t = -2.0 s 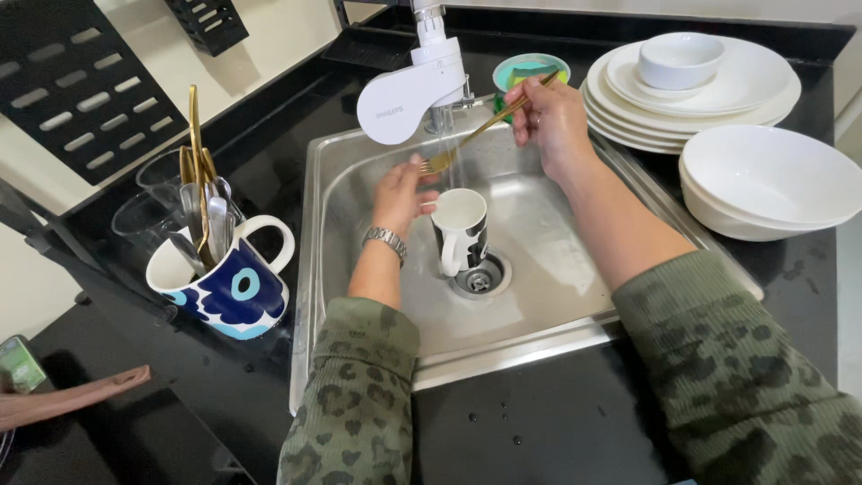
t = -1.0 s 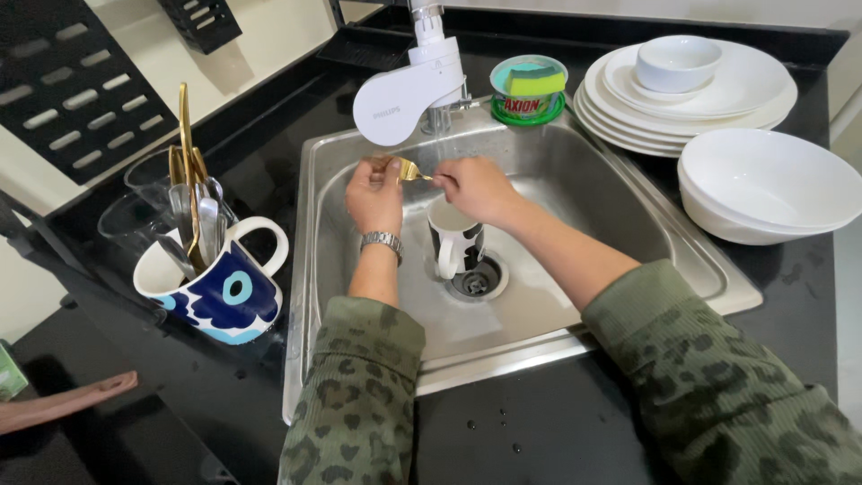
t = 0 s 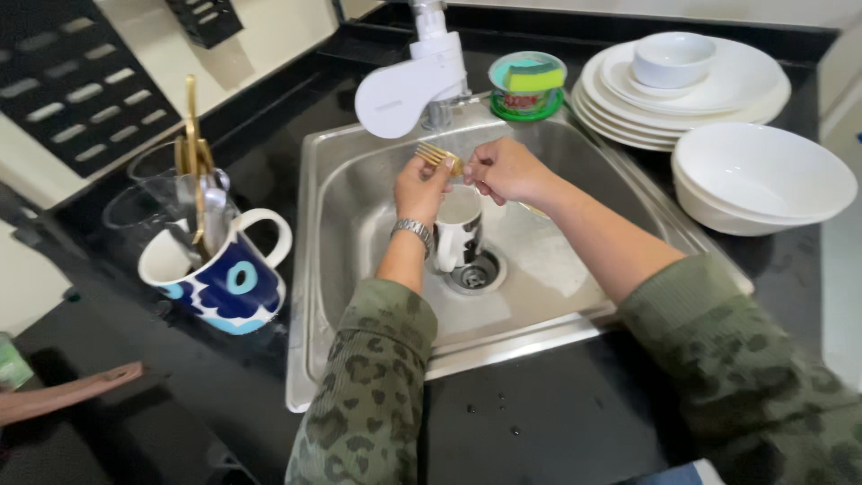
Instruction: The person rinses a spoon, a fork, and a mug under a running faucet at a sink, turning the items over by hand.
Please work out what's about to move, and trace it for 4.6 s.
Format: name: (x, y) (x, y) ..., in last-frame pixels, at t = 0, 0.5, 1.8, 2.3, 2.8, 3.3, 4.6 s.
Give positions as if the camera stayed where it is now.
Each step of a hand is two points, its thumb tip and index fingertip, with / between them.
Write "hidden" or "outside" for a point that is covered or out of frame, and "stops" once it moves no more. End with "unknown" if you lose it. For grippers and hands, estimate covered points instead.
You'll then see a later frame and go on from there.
gold fork: (474, 179) (476, 202) (465, 188) stops
left hand: (454, 160)/(447, 167) (458, 160)/(458, 155) (437, 153)/(437, 153) (435, 141)/(435, 142) (451, 144)/(455, 149) (450, 147)/(448, 152) (429, 132)/(435, 128)
right hand: (464, 176)/(462, 190) (470, 199)/(466, 211) (477, 197)/(463, 204) (471, 213)/(464, 210) (466, 219)/(461, 217) (466, 214)/(458, 216) (466, 222)/(458, 223)

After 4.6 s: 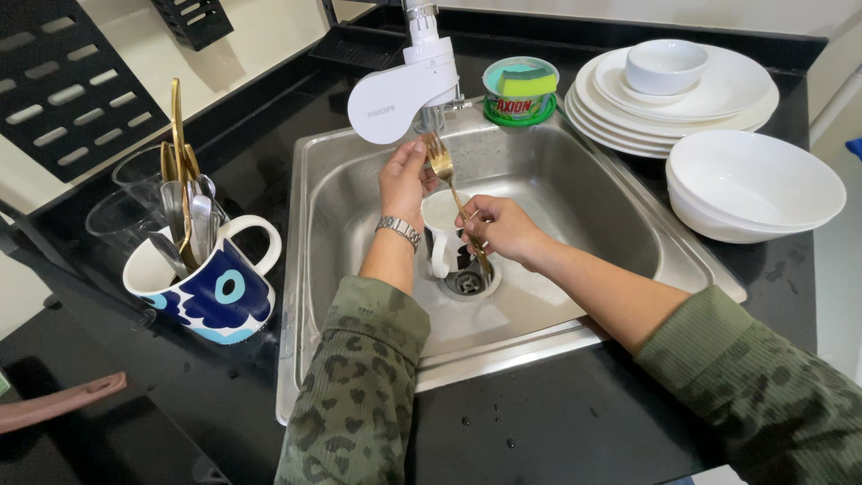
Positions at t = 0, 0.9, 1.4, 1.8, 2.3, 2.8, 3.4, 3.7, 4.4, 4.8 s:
left hand: (425, 139)/(431, 135) (428, 147)/(430, 141) (436, 146)/(438, 152) (438, 145)/(436, 151) (426, 145)/(430, 154) (433, 146)/(439, 151) (444, 148)/(439, 144) (436, 151)/(442, 138) (448, 147)/(441, 134) (441, 150)/(433, 137)
right hand: (462, 229)/(454, 230) (463, 231)/(454, 231) (459, 230)/(453, 231) (459, 233)/(453, 237) (459, 235)/(452, 241) (456, 233)/(453, 235) (457, 232)/(454, 240) (461, 232)/(455, 241) (461, 227)/(459, 241) (479, 199)/(468, 216)

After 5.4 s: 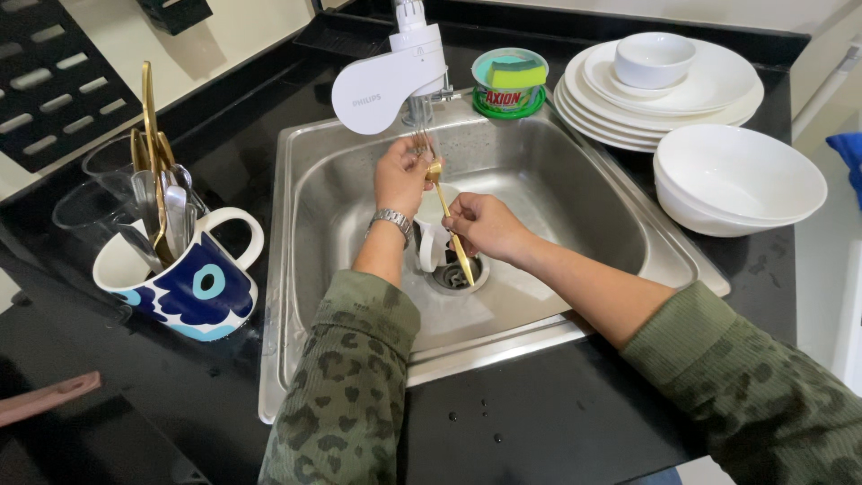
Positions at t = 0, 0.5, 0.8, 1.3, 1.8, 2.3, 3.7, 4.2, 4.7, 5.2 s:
gold fork: (444, 206) (446, 206) (447, 190) (446, 183) (444, 209) (445, 209) (449, 204) (446, 206) (449, 195) (452, 190)
left hand: (435, 151)/(430, 137) (438, 145)/(432, 133) (445, 158)/(441, 148) (462, 167)/(440, 151) (439, 140)/(444, 144) (436, 140)/(436, 133) (437, 141)/(440, 118) (419, 134)/(432, 124) (438, 137)/(435, 126) (436, 137)/(445, 136)
right hand: (442, 226)/(441, 230) (440, 228)/(442, 233) (445, 217)/(444, 220) (446, 223)/(445, 225) (439, 250)/(441, 261) (435, 250)/(436, 260) (441, 248)/(441, 257) (438, 240)/(439, 252) (453, 233)/(458, 234) (452, 232)/(464, 233)

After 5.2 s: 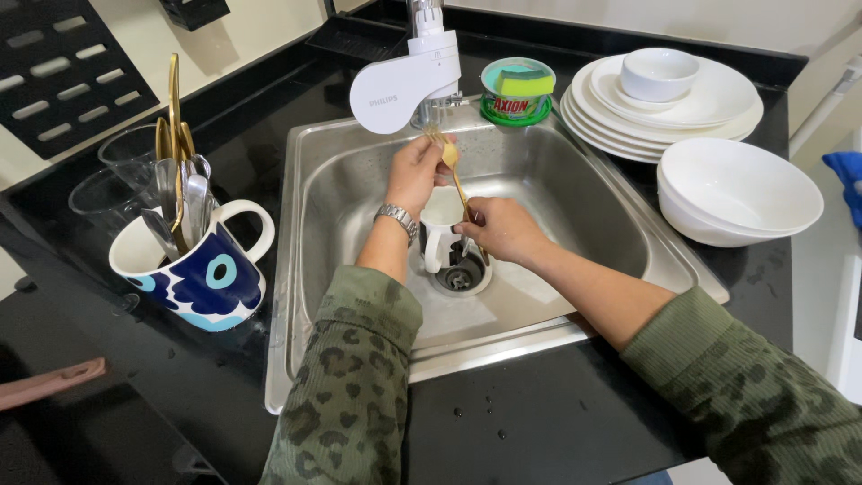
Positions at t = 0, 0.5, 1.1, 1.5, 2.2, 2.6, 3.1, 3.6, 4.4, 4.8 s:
gold fork: (461, 193) (459, 190) (450, 178) (424, 175) (450, 138) (478, 137) (431, 205) (428, 223) outside (123, 154)
left hand: (447, 141)/(456, 140) (443, 134)/(446, 130) (436, 148)/(431, 140) (389, 143)/(382, 148) (393, 171)/(407, 182) (422, 222)/(419, 215) (433, 193)/(448, 193) (444, 229)/(446, 234) (12, 42)/(34, 64) (104, 89)/(146, 145)
right hand: (459, 234)/(470, 235) (458, 226)/(465, 227) (458, 199)/(454, 214) (452, 193)/(446, 193) (482, 106)/(478, 119) (518, 63)/(517, 89) (454, 152)/(449, 167) (502, 206)/(504, 211) (501, 224)/(497, 231) (504, 224)/(497, 232)

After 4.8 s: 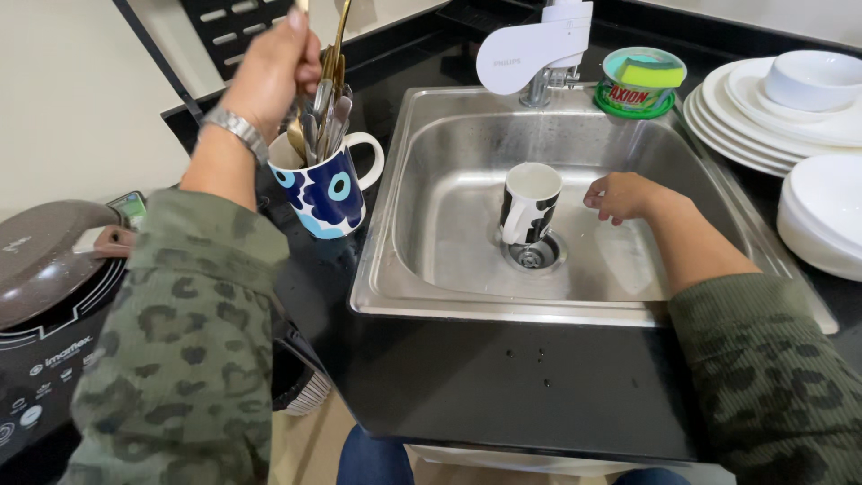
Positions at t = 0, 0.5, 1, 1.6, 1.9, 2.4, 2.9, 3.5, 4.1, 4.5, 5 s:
gold fork: (299, 74) (327, 84) hidden hidden hidden hidden hidden hidden hidden hidden hidden
black and white floral mug: (529, 203) (529, 203) (529, 203) (529, 203) (529, 203) (529, 203) (529, 203) (538, 200) (549, 198) (569, 174) (559, 137)
left hand: (300, 18)/(316, 69) (315, 39)/(318, 30) (558, 172)/(565, 169) (571, 161)/(567, 175) (551, 191)/(555, 191) (547, 217)/(541, 211) (552, 179)/(547, 182) (533, 185)/(526, 179) (537, 174)/(538, 174) (539, 187)/(540, 186) (548, 196)/(545, 195)
right hand: (593, 211)/(584, 218) (586, 207)/(580, 216) (567, 211)/(566, 210) (565, 192)/(565, 196) (568, 189)/(568, 194) (569, 194)/(567, 198) (569, 198)/(566, 200) (500, 221)/(506, 235) (550, 182)/(564, 188) (550, 183)/(561, 175) (541, 179)/(548, 170)

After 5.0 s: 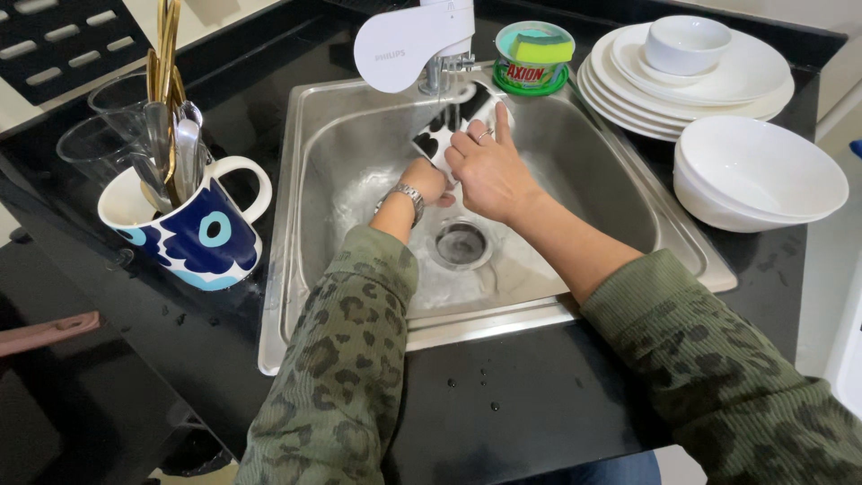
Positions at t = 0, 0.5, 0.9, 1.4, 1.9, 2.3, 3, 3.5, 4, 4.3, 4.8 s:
black and white floral mug: (458, 128) (471, 145) (447, 141) (447, 147) (441, 154) (440, 179) (451, 156) (449, 160) (464, 154) (456, 175) (460, 158)
left hand: (460, 188)/(457, 186) (435, 132)/(437, 124) (458, 130)/(425, 98) (434, 105)/(424, 91) (421, 95)/(424, 116) (425, 139)/(425, 129) (484, 161)/(476, 164) (495, 164)/(482, 158) (504, 136)/(501, 129) (495, 169)/(490, 163) (512, 159)/(494, 154)
right hand: (450, 173)/(455, 162) (477, 129)/(502, 128) (467, 143)/(458, 164) (478, 147)/(469, 169) (476, 142)/(471, 156) (451, 166)/(458, 172) (461, 154)/(469, 163) (459, 154)/(465, 153) (473, 150)/(486, 153) (464, 168)/(477, 171) (472, 152)/(483, 154)

